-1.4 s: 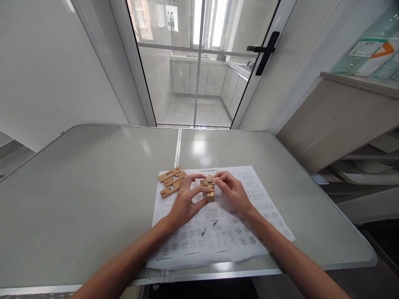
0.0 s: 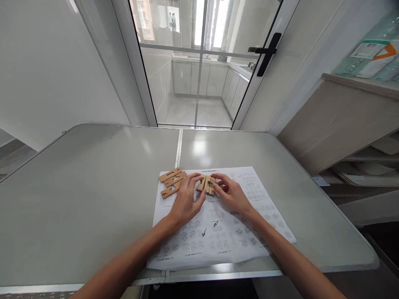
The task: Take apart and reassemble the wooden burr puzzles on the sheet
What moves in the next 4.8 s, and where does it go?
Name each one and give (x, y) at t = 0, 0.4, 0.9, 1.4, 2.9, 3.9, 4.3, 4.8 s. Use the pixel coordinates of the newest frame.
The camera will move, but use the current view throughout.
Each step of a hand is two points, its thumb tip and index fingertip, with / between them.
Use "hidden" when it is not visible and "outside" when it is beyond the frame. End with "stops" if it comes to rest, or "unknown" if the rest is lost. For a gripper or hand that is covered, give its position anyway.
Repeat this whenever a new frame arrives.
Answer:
light notched wooden block: (201, 184) hidden hidden hidden (183, 185) stops
light notched wooden block: (206, 186) (200, 197) (200, 202) (202, 202) (184, 195) stops
light notched wooden block: (211, 186) (204, 193) (204, 193) (208, 195) (194, 188) stops
left hand: (204, 190)/(206, 178) (207, 194)/(207, 179) (208, 201)/(207, 180) (207, 201)/(210, 185) (207, 202)/(209, 209) (208, 212)/(206, 222) (207, 210)/(205, 222) (171, 182)/(168, 185)
right hand: (213, 184)/(210, 177) (213, 188)/(208, 183) (214, 186)/(211, 183) (212, 189)/(209, 185) stops

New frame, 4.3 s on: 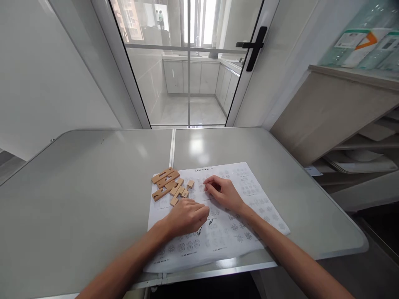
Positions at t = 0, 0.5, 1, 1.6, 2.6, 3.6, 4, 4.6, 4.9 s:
dark slotted wooden slat: (162, 174) (162, 174) (162, 174) (162, 175) (158, 176) (187, 205) (203, 220) (207, 213) (204, 209)
dark slotted wooden slat: (168, 179) (168, 179) (168, 179) (167, 180) (162, 179) (229, 205) (227, 211) stops
dark slotted wooden slat: (164, 190) (164, 190) (164, 190) (167, 188) hidden (242, 214) (244, 214) (241, 209) (240, 203)
left hand: (201, 210)/(200, 222) (164, 184)/(161, 188) (163, 199)/(161, 173) (166, 197)/(164, 175) (158, 190)/(153, 191) (229, 209)/(229, 197) (203, 197)/(212, 198) (211, 211)/(210, 211) (209, 213)/(208, 216)
right hand: (208, 185)/(204, 186) (208, 185)/(203, 186) (208, 185)/(203, 186) (206, 186)/(202, 187) (207, 183)/(203, 186) (253, 205)/(244, 212) (252, 205)/(245, 211) (252, 206)/(242, 208) (253, 205)/(245, 201)

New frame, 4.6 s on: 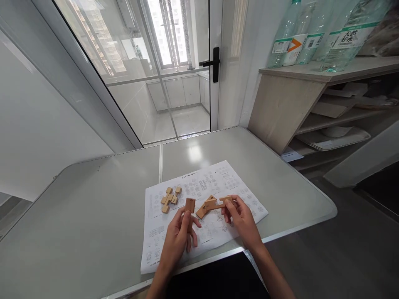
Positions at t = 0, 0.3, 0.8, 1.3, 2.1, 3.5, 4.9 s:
dark slotted wooden slat: (189, 213) (188, 211) (188, 211) (188, 210) (192, 211) (198, 215) (196, 217)
dark slotted wooden slat: (218, 204) (217, 199) (216, 200) (220, 192) stops
left hand: (191, 211)/(195, 211) (191, 213)/(194, 216) (190, 216)/(188, 202) (190, 215)/(189, 207) (188, 215)/(191, 211) (194, 219)/(197, 213) (192, 218)/(192, 217)
right hand: (226, 199)/(222, 203) (226, 198)/(224, 197) (225, 200)/(223, 197) (223, 203)/(224, 194) (207, 210)/(207, 213) (208, 216)/(200, 197) (204, 221)/(199, 197)

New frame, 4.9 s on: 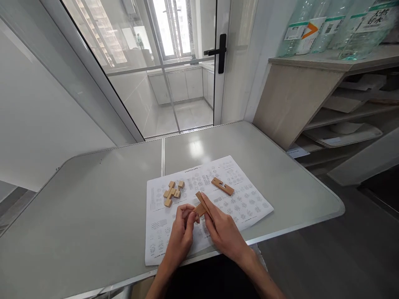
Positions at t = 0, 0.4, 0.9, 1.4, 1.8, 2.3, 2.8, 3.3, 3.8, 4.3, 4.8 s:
dark slotted wooden slat: (199, 211) (199, 212) (199, 212) (201, 210) (201, 214) (201, 214) (190, 207) (190, 208) (192, 214) (194, 216) (195, 216)
dark slotted wooden slat: (203, 202) (202, 202) (201, 201) (197, 208) (198, 206) (197, 207) (189, 203) (189, 202) (187, 206) (189, 209) (191, 208)
dark slotted wooden slat: (223, 186) (223, 186) (223, 186) (223, 186) (223, 186) (223, 186) (222, 186) (218, 190) (203, 205) (202, 210) (200, 211)
left hand: (195, 212)/(195, 211) (195, 213)/(194, 211) (195, 212)/(193, 211) (196, 212)/(193, 209) (199, 213)/(193, 211) (199, 213)/(193, 212) (194, 209)/(180, 198) (191, 207)/(186, 199) (191, 212)/(191, 198) (192, 214)/(196, 198) (194, 215)/(194, 197)
right hand: (207, 216)/(202, 191) (208, 216)/(200, 194) (208, 217)/(199, 193) (203, 220)/(191, 201) (207, 216)/(196, 199) (206, 215)/(195, 202) (225, 190)/(224, 183) (221, 192)/(222, 194) (208, 205)/(200, 204) (210, 206)/(200, 204) (211, 207)/(204, 204)

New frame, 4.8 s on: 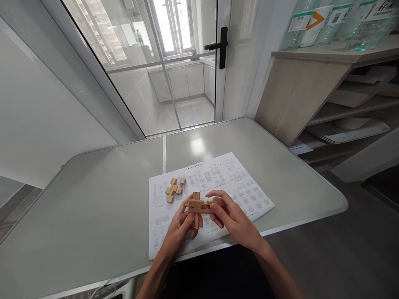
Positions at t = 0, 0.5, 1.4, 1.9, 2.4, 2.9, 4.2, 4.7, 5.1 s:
dark slotted wooden slat: (196, 212) (197, 213) (197, 215) (199, 215) (211, 218) (212, 219) (214, 224) (215, 223) (215, 220)
dark slotted wooden slat: (192, 204) (192, 205) (194, 206) (199, 209) (208, 209) (211, 209) (211, 213) stops
dark slotted wooden slat: (201, 207) (204, 207) (203, 212) (202, 210) (216, 210) (218, 210) (216, 211) (212, 212) (210, 212)
left hand: (195, 211)/(195, 194) (195, 211)/(197, 194) (194, 215)/(199, 194) (195, 210)/(199, 196) (204, 213)/(204, 195) (205, 212)/(215, 199) (226, 252)/(210, 202) (227, 249)/(215, 204) (224, 247)/(211, 200)
right hand: (212, 203)/(205, 200) (212, 203)/(206, 202) (214, 209)/(204, 207) (211, 208)/(206, 208) (222, 210)/(212, 210) (223, 212)/(216, 214) (224, 214)/(215, 212) (219, 213)/(213, 212) (220, 217)/(220, 222)

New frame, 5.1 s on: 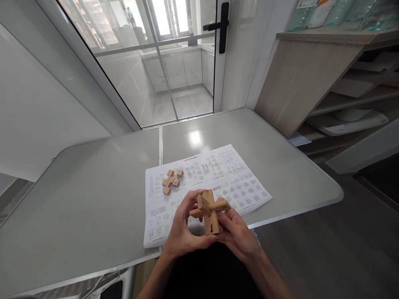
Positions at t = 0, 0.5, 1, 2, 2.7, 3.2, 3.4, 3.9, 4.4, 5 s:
dark slotted wooden slat: (210, 213) (210, 198) (230, 156) (226, 155) stops
dark slotted wooden slat: (208, 208) (210, 200) (230, 156) (226, 155) stops
dark slotted wooden slat: (205, 205) (211, 197) (230, 156) (226, 155) stops
light notched wooden block: (168, 178) (168, 178) (168, 178) (168, 178) (167, 191) (175, 197) (178, 201) (185, 200) (186, 204) (186, 209)
light notched wooden block: (178, 177) (178, 177) (178, 177) (183, 179) (197, 188) (190, 194) (189, 196) (189, 198) (186, 204) (182, 213)
left hand: (219, 239)/(206, 193) (196, 212)/(188, 186) (168, 196)/(160, 185) (176, 201)/(172, 181) (169, 199)/(169, 182) (181, 205)/(183, 185) (185, 208)/(187, 181) (193, 213)/(189, 187) (195, 219)/(191, 189) (195, 230)/(189, 193)
right hand: (215, 209)/(215, 214) (222, 197)/(218, 200) (233, 156)/(234, 157) (188, 185)/(184, 181) (204, 189)/(201, 189) (197, 197)/(193, 191) (198, 197)/(191, 191) (198, 198)/(190, 194) (199, 205)/(191, 201) (203, 215)/(187, 215)

